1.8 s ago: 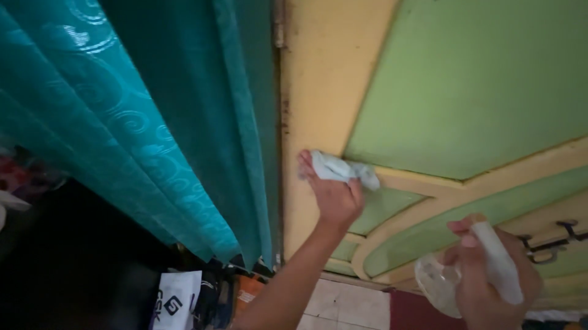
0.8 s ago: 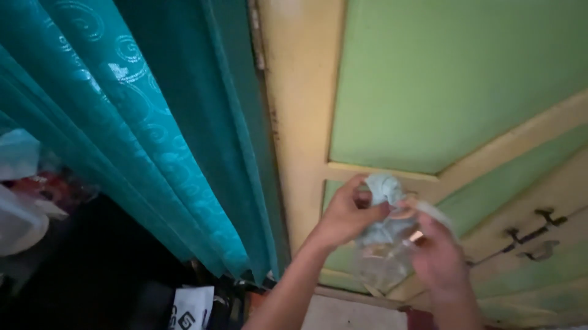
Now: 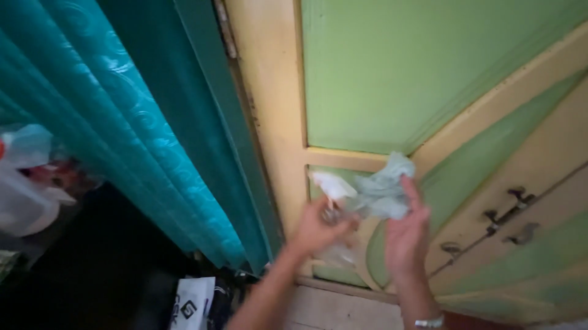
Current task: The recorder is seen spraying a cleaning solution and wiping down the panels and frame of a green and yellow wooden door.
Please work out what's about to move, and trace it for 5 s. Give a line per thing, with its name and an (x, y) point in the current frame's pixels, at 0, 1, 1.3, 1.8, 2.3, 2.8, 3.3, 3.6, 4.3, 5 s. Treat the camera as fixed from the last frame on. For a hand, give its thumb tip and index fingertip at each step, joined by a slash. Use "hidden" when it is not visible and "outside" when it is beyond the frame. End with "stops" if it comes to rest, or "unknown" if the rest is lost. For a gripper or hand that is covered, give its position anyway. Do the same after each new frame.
light blue cleaning cloth: (386, 190) (413, 163) (367, 156) (414, 153) (395, 166) (424, 161) (506, 147) (498, 148) (556, 111) (346, 157)
clear spray bottle with white nozzle: (334, 216) (295, 112) (301, 110) (304, 113) (305, 121) (304, 120) (307, 121) stops
left hand: (356, 223)/(348, 202) (305, 128)/(308, 97) (310, 123)/(309, 95) (312, 127)/(307, 102) (316, 131)/(315, 97) (315, 129)/(316, 101) (317, 130)/(314, 104) (320, 130)/(317, 101) (318, 131)/(316, 101) (316, 128)/(313, 95)
right hand: (429, 210)/(405, 177) (384, 169)/(396, 155) (344, 171)/(345, 151) (376, 165)/(396, 146) (360, 174)/(377, 160) (382, 153)/(421, 154) (444, 147)/(490, 139) (438, 141)/(486, 138) (475, 113)/(538, 103) (326, 176)/(326, 162)

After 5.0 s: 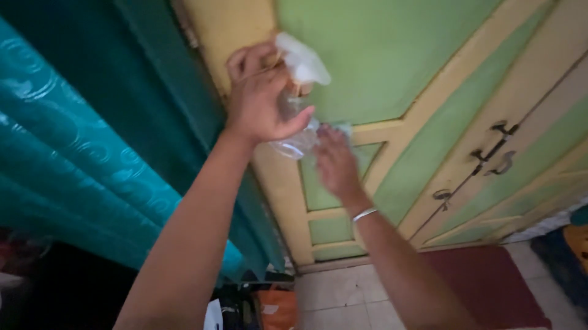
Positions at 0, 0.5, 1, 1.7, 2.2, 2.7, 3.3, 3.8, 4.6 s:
light blue cleaning cloth: (334, 135) (342, 127) (348, 129) (296, 149) (288, 136) (310, 123) (346, 66) (336, 74) outside
clear spray bottle with white nozzle: (297, 103) (280, 145) (262, 179) (243, 180) (244, 178) (241, 177) (270, 178) (305, 173) (298, 177)
left hand: (307, 111)/(295, 74) (293, 154)/(288, 124) (275, 188)/(272, 180) (259, 184)/(250, 178) (260, 181)/(250, 174) (258, 182)/(253, 170) (291, 184)/(279, 175) (318, 174)/(317, 167) (306, 177)/(310, 167)
right hand: (318, 159)/(315, 145) (328, 151)/(323, 138) (343, 153)/(337, 134) (282, 169)/(272, 151) (269, 168)/(258, 144) (302, 143)/(299, 126) (327, 105)/(338, 76) (319, 110)/(326, 75) outside

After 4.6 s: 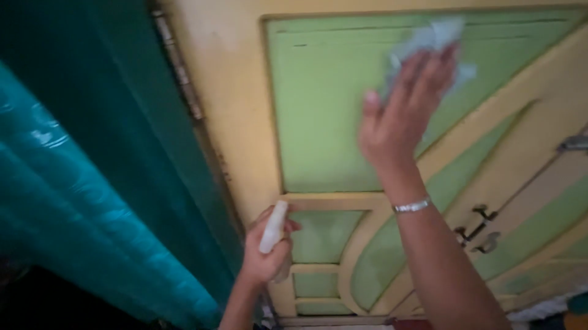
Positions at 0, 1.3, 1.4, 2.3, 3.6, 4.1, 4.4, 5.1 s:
light blue cleaning cloth: (430, 50) (291, 95) (296, 136) (302, 67) (433, 117) (532, 73) outside (550, 84)
clear spray bottle with white nozzle: (277, 240) (251, 209) (251, 209) (254, 190) (388, 115) (401, 127) (404, 129) (407, 134)
left hand: (284, 241)/(289, 231) (261, 207)/(254, 180) (263, 209)/(252, 182) (266, 189)/(263, 162) (408, 83)/(419, 50) (410, 93)/(424, 55) (411, 95)/(426, 55) (412, 101)/(427, 65)
right hand: (374, 93)/(419, 57) (269, 131)/(274, 100) (283, 166)/(280, 144) (294, 102)/(290, 70) (429, 147)/(425, 128) (521, 108)/(560, 75) outside (529, 127)/(534, 97)

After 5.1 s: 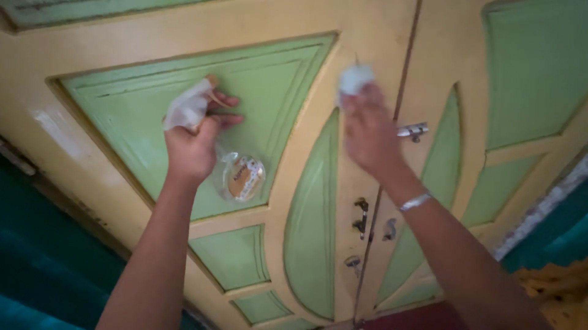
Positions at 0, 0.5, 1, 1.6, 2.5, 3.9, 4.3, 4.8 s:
light blue cleaning cloth: (356, 82) (373, 75) (412, 69) (382, 102) (421, 48) (414, 123) (422, 121) (420, 121)
clear spray bottle with white nozzle: (221, 147) (225, 148) (224, 147) (227, 150) (232, 150) stops
left hand: (215, 118)/(216, 88) (218, 119)/(220, 86) (218, 121)/(222, 90) (221, 122)/(224, 89) (226, 122)/(229, 91) (227, 126)/(232, 94) stops
right hand: (354, 120)/(350, 95) (329, 127)/(359, 81) (366, 107)/(406, 73) (349, 134)/(365, 106) (377, 87)/(410, 55) (422, 138)/(418, 131) (426, 137)/(422, 128) (428, 133)/(423, 126)

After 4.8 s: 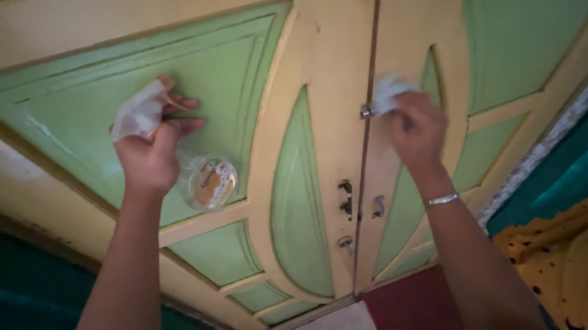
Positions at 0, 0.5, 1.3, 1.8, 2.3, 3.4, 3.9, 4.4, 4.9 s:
light blue cleaning cloth: (390, 93) (388, 118) (370, 125) (399, 42) outside outside outside outside outside
clear spray bottle with white nozzle: (184, 151) (190, 153) (188, 153) (180, 158) (183, 155) (198, 154) (384, 88) (434, 62) (438, 67)
left hand: (169, 123)/(168, 82) (175, 124)/(173, 88) (171, 123)/(167, 85) (166, 124)/(165, 90) (170, 121)/(170, 92) (188, 124)/(184, 90) (388, 57)/(401, 15) (438, 23)/outside (438, 34)/(443, 8)
right hand: (401, 107)/(394, 99) (399, 123)/(404, 118) (364, 132)/(373, 123) (385, 70)/(399, 35) (386, 23)/outside (391, 15)/outside (466, 18)/outside (517, 9)/outside outside

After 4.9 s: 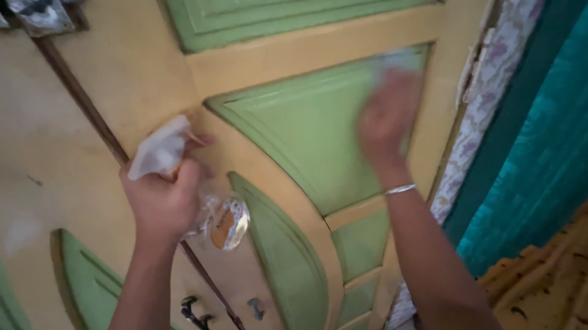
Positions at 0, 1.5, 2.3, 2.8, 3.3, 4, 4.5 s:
light blue cleaning cloth: (397, 66) (416, 110) (364, 92) (338, 94) (246, 98) (240, 119) (259, 105)
clear spray bottle with white nozzle: (198, 192) (204, 187) (213, 191) (212, 197) (202, 211) (201, 231) (211, 230)
left hand: (189, 161)/(194, 135) (189, 158)/(189, 125) (203, 164)/(202, 133) (206, 167)/(205, 134) (196, 182)/(195, 153) (201, 206)/(197, 177) (218, 205)/(215, 182)
right hand: (370, 100)/(373, 75) (375, 128)/(405, 108) (331, 129)/(347, 98) (311, 135)/(326, 101) (219, 146)/(226, 107) (213, 168)/(231, 128) (229, 152)/(250, 109)

